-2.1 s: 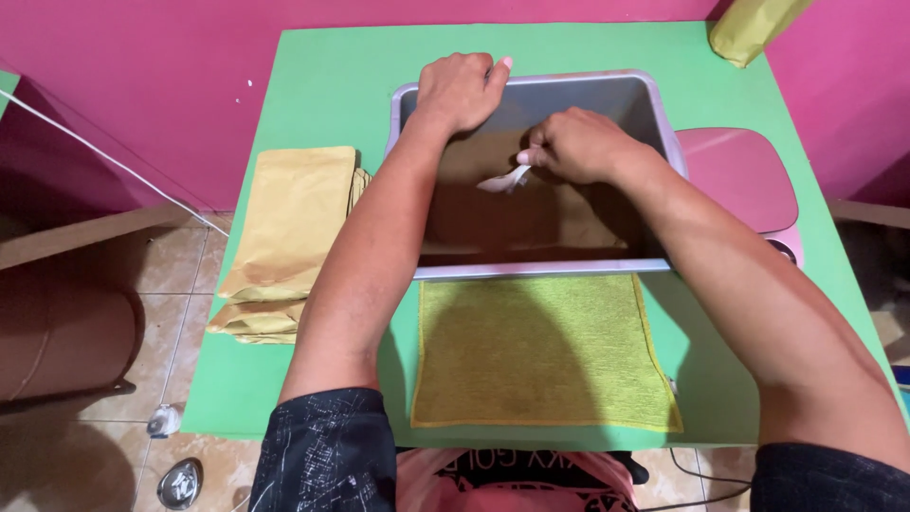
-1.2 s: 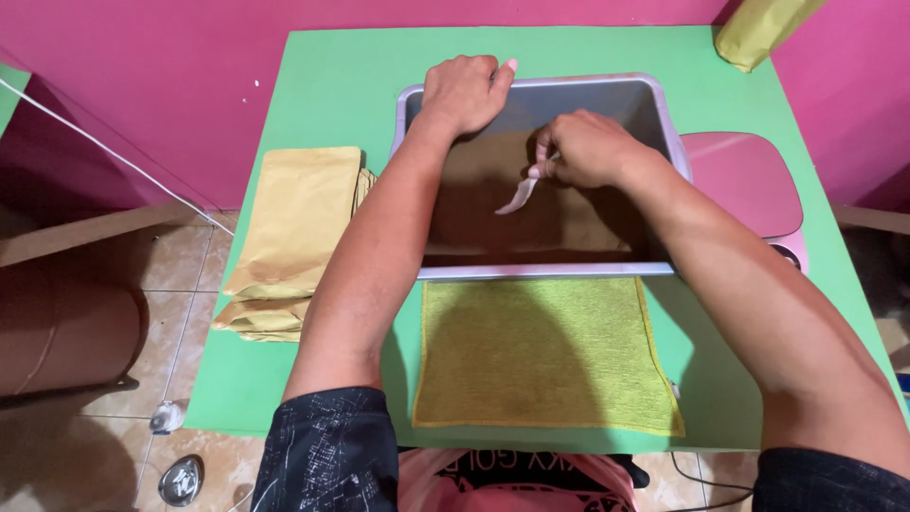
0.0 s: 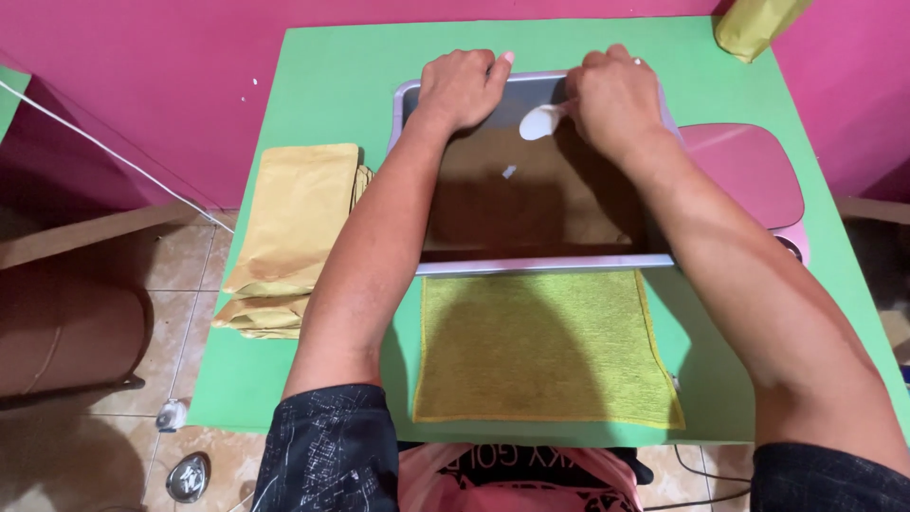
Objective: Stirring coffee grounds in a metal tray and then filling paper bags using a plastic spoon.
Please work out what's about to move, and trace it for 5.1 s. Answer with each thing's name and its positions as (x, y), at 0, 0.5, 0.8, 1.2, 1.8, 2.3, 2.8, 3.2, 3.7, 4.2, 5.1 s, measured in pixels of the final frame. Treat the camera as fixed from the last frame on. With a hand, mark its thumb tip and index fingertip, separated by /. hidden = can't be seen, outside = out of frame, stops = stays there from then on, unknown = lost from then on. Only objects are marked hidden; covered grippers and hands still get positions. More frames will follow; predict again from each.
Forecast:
white plastic spoon: (550, 115) (550, 161) (566, 130) (541, 191) (528, 160) (500, 192) (508, 144) (490, 147) (476, 164) (462, 167) (456, 172)
left hand: (507, 55)/(482, 89) (507, 53)/(484, 86) (506, 54)/(482, 88) (507, 55)/(484, 88) (507, 54)/(482, 89) (508, 53)/(486, 88) (505, 51)/(488, 89) (506, 51)/(489, 87) (509, 49)/(491, 87) (505, 47)/(491, 88) (497, 42)/(484, 50)
right hand: (571, 102)/(577, 99) (568, 157)/(556, 155) (576, 123)/(586, 113) (542, 193)/(541, 194) (532, 160)/(539, 150) (506, 189)/(506, 183) (514, 139)/(529, 129) (503, 143)/(518, 134) (496, 155)/(501, 152) (480, 158)/(484, 157) (470, 160)/(479, 164)

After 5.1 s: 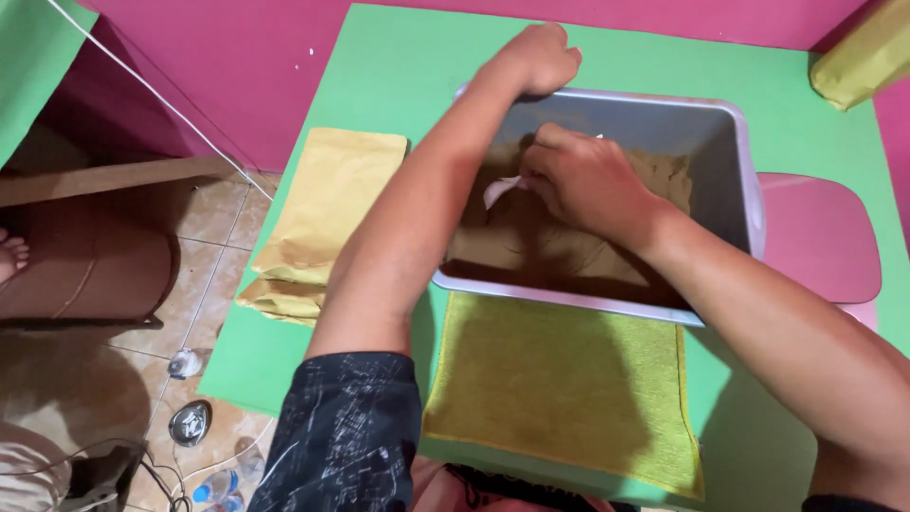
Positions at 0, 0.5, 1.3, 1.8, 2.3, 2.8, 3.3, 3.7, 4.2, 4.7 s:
white plastic spoon: (510, 183) (494, 195) (490, 182) (527, 186) (505, 174) (506, 134) (510, 103) (550, 129) (572, 181) (562, 170)
left hand: (577, 48)/(560, 54) (573, 63)/(562, 74) (564, 48)/(554, 57) (567, 45)/(560, 65) (566, 39)/(561, 54) (574, 7)/(575, 45) (554, 8)/(568, 29) (583, 31)/(563, 68) (583, 31)/(557, 67) (578, 48)/(556, 69)
right hand: (528, 174)/(536, 180) (524, 197)/(526, 193) (512, 181)/(517, 180) (559, 181)/(557, 175) (528, 171)/(532, 167) (530, 123)/(529, 127) (548, 100)/(551, 95) (584, 130)/(580, 124) (595, 148)/(589, 153) (586, 159)/(572, 160)

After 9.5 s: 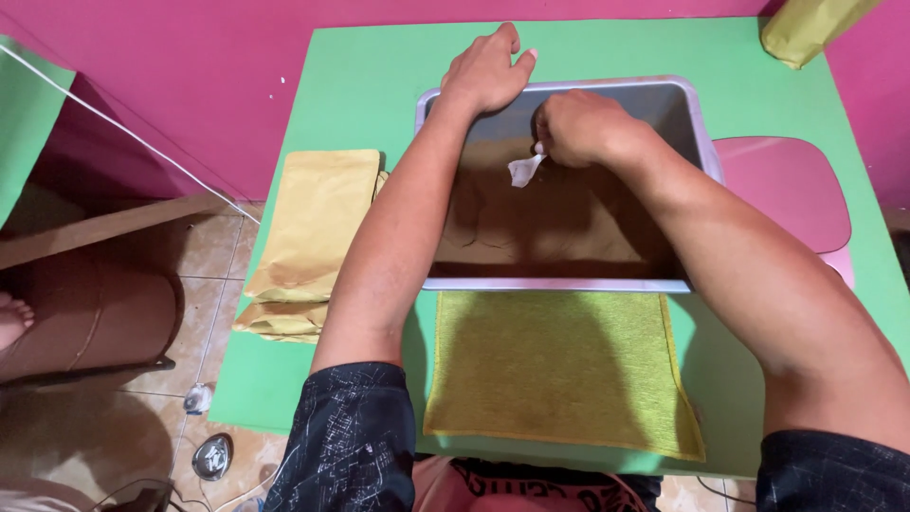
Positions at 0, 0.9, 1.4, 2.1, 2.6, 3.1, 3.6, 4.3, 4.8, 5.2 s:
white plastic spoon: (530, 165) (529, 167) (531, 168) (523, 144) (533, 158) (549, 165) (544, 169) (532, 169) stops
right hand: (553, 146)/(545, 154) (550, 149)/(544, 156) (546, 152)/(546, 157) (554, 123)/(544, 136) (559, 127)/(553, 139) (563, 122)/(560, 128) (542, 177)/(555, 141) (551, 139)/(554, 147) (547, 135)/(540, 151) (542, 144)/(543, 146)

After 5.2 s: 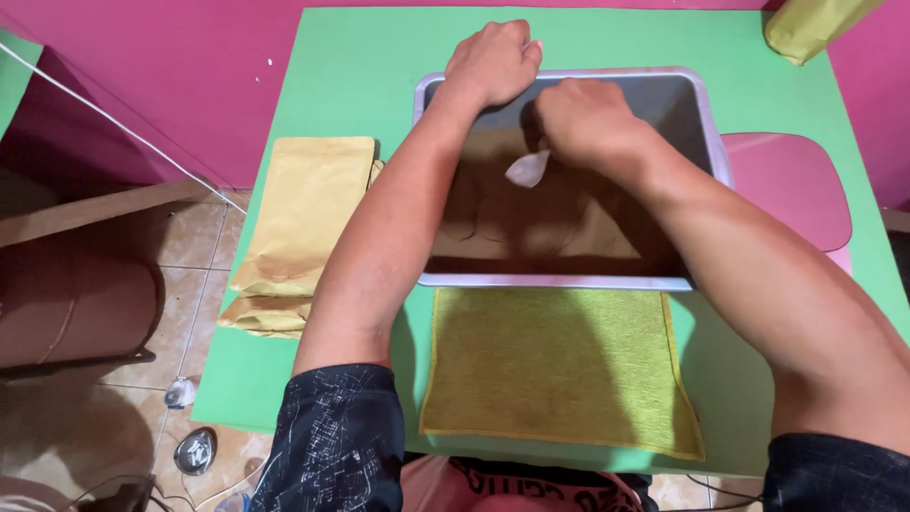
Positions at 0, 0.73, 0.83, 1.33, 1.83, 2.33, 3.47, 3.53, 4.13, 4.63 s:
white plastic spoon: (536, 164) (552, 168) (553, 156) (543, 154) (554, 151) (540, 171) (551, 131) (551, 138) (546, 134) (532, 175)
right hand: (547, 137)/(547, 139) (571, 146)/(559, 160) (562, 135)/(562, 141) (559, 137)/(564, 147) (563, 118)/(571, 124) (535, 154)/(542, 152) (570, 122)/(566, 119) (572, 126)/(561, 124) (569, 122)/(569, 119) (539, 161)/(538, 166)

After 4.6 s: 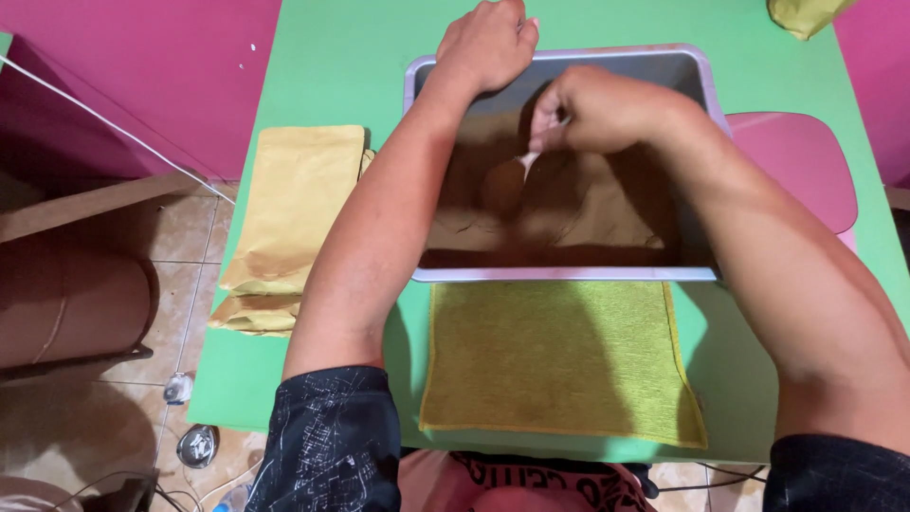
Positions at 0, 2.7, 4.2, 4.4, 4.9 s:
white plastic spoon: (528, 161) (614, 56) (606, 97) (603, 88) (602, 100)
right hand: (535, 146)/(534, 151) (657, 28)/(662, 30) (618, 82)/(616, 85) (613, 75)/(613, 79) (596, 93)/(620, 95)

